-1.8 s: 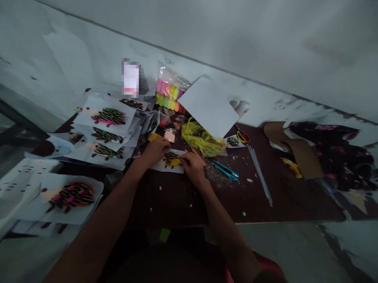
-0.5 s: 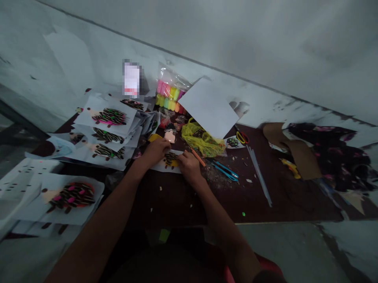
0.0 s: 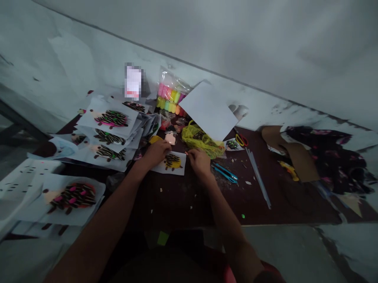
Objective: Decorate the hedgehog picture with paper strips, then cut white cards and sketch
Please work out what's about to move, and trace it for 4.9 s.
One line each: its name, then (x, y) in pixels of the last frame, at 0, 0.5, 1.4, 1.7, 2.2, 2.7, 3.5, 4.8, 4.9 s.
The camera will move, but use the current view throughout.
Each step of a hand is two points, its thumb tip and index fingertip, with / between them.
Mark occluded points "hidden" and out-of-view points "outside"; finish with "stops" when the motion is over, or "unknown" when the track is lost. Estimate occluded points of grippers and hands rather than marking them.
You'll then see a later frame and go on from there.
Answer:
thin dark strip: hidden hidden (190, 157) (181, 161) (177, 162) (175, 162) hidden hidden hidden
right hand: (188, 153)/(186, 153) (182, 139)/(181, 140) (188, 157)/(185, 157) (183, 161)/(179, 161) (179, 161)/(176, 163) (176, 161)/(174, 162) (182, 157)/(180, 157) (193, 148)/(192, 148) (190, 152)/(190, 152)

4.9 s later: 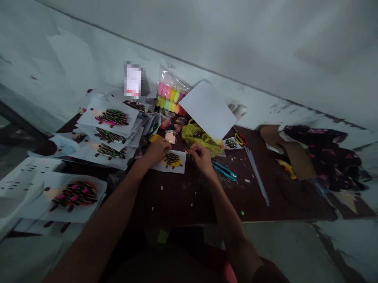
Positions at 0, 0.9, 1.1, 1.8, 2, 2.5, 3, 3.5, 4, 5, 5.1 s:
thin dark strip: (188, 150) (184, 155) (182, 156) (179, 157) (178, 157) (178, 158) hidden hidden hidden hidden hidden
right hand: (190, 150)/(190, 151) (186, 156)/(183, 157) (185, 157)/(181, 157) (183, 157)/(179, 158) (182, 157)/(178, 158) (182, 158)/(178, 160) (186, 157)/(181, 155) (197, 143)/(194, 136) (195, 137)/(194, 138) (181, 139)/(178, 140) (178, 140)/(177, 140)

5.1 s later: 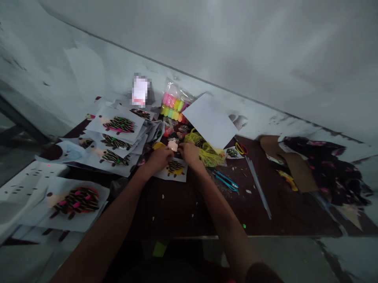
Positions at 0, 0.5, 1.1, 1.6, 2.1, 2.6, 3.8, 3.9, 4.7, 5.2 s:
thin dark strip: (178, 146) (185, 148) (186, 167) (183, 167) (181, 168) (180, 167) hidden hidden hidden hidden
right hand: (180, 148)/(179, 148) (186, 148)/(184, 148) (188, 167)/(184, 166) (187, 168)/(183, 168) (185, 168)/(181, 168) (185, 168)/(181, 169) (184, 156)/(181, 157) (184, 155)/(182, 157) (182, 153)/(180, 153) (185, 151)/(184, 151)

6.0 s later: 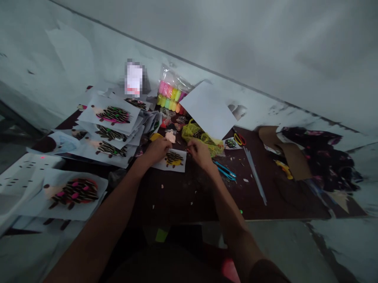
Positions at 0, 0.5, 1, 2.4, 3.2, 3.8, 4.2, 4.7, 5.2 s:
thin dark strip: (187, 146) (186, 157) (183, 160) (179, 160) hidden hidden hidden hidden hidden
thin dark strip: hidden hidden hidden hidden (177, 141) (188, 148) (180, 158) stops
right hand: (191, 146)/(186, 145) (187, 158)/(185, 159) (185, 161)/(182, 162) (183, 161)/(180, 163) (179, 141)/(179, 141) (191, 150)/(187, 148) (183, 160)/(180, 159) (181, 159)/(178, 160) (180, 159)/(178, 160)

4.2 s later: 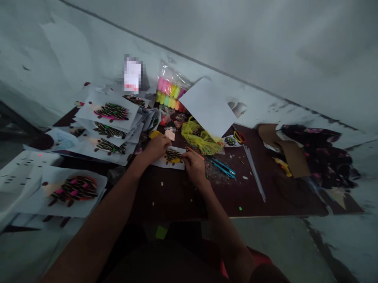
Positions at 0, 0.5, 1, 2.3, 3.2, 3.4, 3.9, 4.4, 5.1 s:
thin dark strip: hidden hidden hidden hidden (187, 147) (188, 149) (182, 156) (178, 155) (179, 153)
right hand: (183, 157)/(180, 157) (180, 157)/(177, 157) (180, 157)/(177, 158) (192, 155)/(189, 155) (189, 147)/(186, 146) (193, 150)/(189, 149) (185, 157)/(181, 156) (180, 156)/(177, 157) (182, 154)/(178, 156)

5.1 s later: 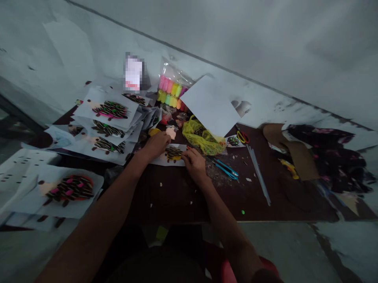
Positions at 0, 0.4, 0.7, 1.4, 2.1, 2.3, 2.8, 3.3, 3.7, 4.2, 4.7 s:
thin dark strip: hidden hidden hidden hidden hidden hidden (196, 137) (193, 152) (192, 156) (191, 162) (192, 163)
right hand: (183, 155)/(179, 156) (179, 156)/(176, 157) (178, 156)/(176, 157) (179, 156)/(176, 158) (203, 138)/(198, 134) (200, 136)/(198, 136) (198, 135)/(197, 136) (195, 154)/(193, 155) (194, 158)/(193, 157) (193, 163)/(191, 162) (193, 165)/(190, 163)

